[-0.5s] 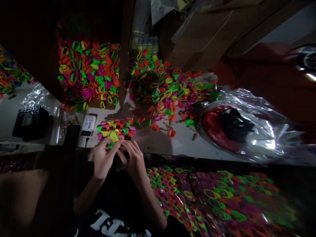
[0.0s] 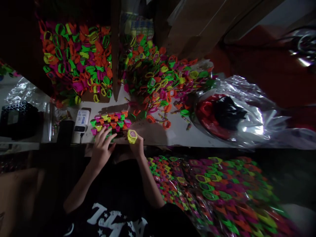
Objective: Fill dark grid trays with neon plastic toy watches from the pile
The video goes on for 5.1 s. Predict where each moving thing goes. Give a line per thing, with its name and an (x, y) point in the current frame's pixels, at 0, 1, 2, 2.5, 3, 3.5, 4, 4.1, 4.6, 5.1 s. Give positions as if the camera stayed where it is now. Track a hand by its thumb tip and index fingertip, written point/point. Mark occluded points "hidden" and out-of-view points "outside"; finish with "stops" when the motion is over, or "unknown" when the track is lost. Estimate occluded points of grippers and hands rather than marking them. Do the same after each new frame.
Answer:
yellow toy watch: (132, 136) (119, 136) (112, 136) stops
green toy watch: hidden hidden (144, 115) (143, 117) (126, 143) (120, 143) (115, 139) stops
left hand: (116, 142)/(118, 135) (111, 141)/(113, 132) (112, 140)/(112, 133) (108, 141)/(109, 134) (112, 140)/(109, 135) (111, 140)/(110, 135) (109, 140)/(109, 135) (109, 141)/(110, 134) (113, 142)/(110, 134) (113, 143)/(110, 134)
right hand: (126, 136)/(124, 132) (118, 139)/(115, 137) (131, 128)/(130, 126) (140, 125)/(139, 125) (119, 141)/(118, 139) (118, 142)/(113, 139) (116, 140)/(113, 137) (115, 139)/(112, 137) (129, 126)/(126, 123) (132, 124)/(130, 124)

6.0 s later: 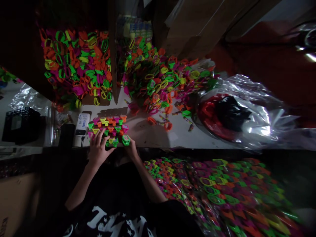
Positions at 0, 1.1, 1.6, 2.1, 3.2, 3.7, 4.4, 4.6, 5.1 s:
green toy watch: (126, 140) (118, 139) stops
orange toy watch: (152, 120) (152, 120) (152, 120) (152, 120) (135, 143) (127, 143) (124, 140) stops
left hand: (113, 146)/(110, 137) (118, 143)/(116, 137) stops
right hand: (122, 141)/(120, 140) (120, 139)/(117, 139) (117, 136)/(113, 133) (158, 125)/(156, 117) (125, 139)/(125, 139) (122, 141)/(119, 140) (119, 140)/(117, 133) (119, 140)/(117, 135) (120, 140)/(118, 138)

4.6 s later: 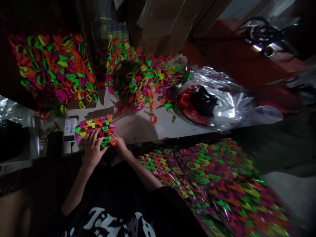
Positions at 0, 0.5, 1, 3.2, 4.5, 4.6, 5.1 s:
orange toy watch: (154, 119) (154, 119) (154, 119) (148, 118) (114, 135) stops
right hand: (110, 141)/(107, 137) (111, 142)/(109, 140) (112, 141)/(109, 140) (142, 123)/(142, 123) (115, 138)/(110, 135) (115, 137)/(109, 134) (114, 132)/(112, 129)

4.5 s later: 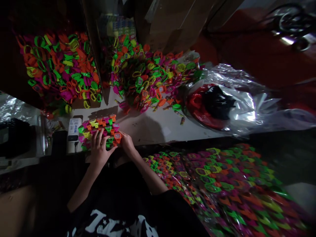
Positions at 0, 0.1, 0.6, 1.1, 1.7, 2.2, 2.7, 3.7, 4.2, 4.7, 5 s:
orange toy watch: (118, 136) (118, 136) (117, 137) (117, 137) (118, 140) (119, 144) stops
grid tray filled with neon watches: (99, 133) (99, 133) (99, 134) (99, 134) (100, 136) (101, 139) stops
left hand: (116, 145)/(110, 137) (115, 145)/(111, 137) (115, 145)/(110, 138) (115, 145)/(110, 137) (115, 148)/(111, 137) (115, 152)/(112, 140) (115, 152)/(112, 140) (115, 153)/(112, 143) (115, 153)/(112, 143) (116, 154)/(114, 144) (114, 153)/(115, 143)
right hand: (118, 139)/(113, 136) (118, 138)/(113, 135) (118, 133)/(116, 129) (116, 130)/(113, 128) (118, 133)/(114, 132) (119, 136)/(114, 133) (116, 137)/(111, 131) unknown

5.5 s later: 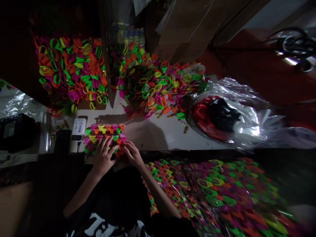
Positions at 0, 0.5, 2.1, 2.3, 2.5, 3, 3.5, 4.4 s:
grid tray filled with neon watches: (105, 140) (108, 143) (95, 125) (91, 126) (90, 126) (88, 121) stops
black grid tray: (16, 130) (16, 130) (16, 130) (16, 130) (8, 140) (10, 137) (92, 122) (130, 142)
left hand: (118, 155)/(119, 145) (107, 156)/(102, 143) (91, 137)/(90, 131) (47, 127)/(38, 123) (23, 136)/outside (19, 139)/(11, 135) (79, 139)/(98, 129) (126, 140)/(121, 139)
right hand: (124, 148)/(121, 145) (126, 153)/(123, 145) (112, 139)/(112, 133) (107, 139)/(103, 136) (105, 139)/(102, 136) (104, 138)/(102, 136) (127, 137)/(132, 122) (143, 137)/(140, 132)

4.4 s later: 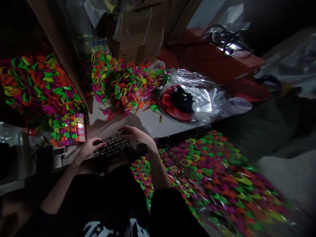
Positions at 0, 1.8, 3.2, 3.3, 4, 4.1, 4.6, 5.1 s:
green toy watch: (154, 107) hidden (95, 140) (95, 139) (97, 142) stops
orange toy watch: hidden hidden hidden hidden (108, 123) (107, 124) (103, 121) (105, 136)
left hand: (106, 143)/(103, 144) (100, 143)/(96, 135) (101, 146)/(96, 136) (101, 146)/(96, 136) (97, 144)/(97, 139) stops

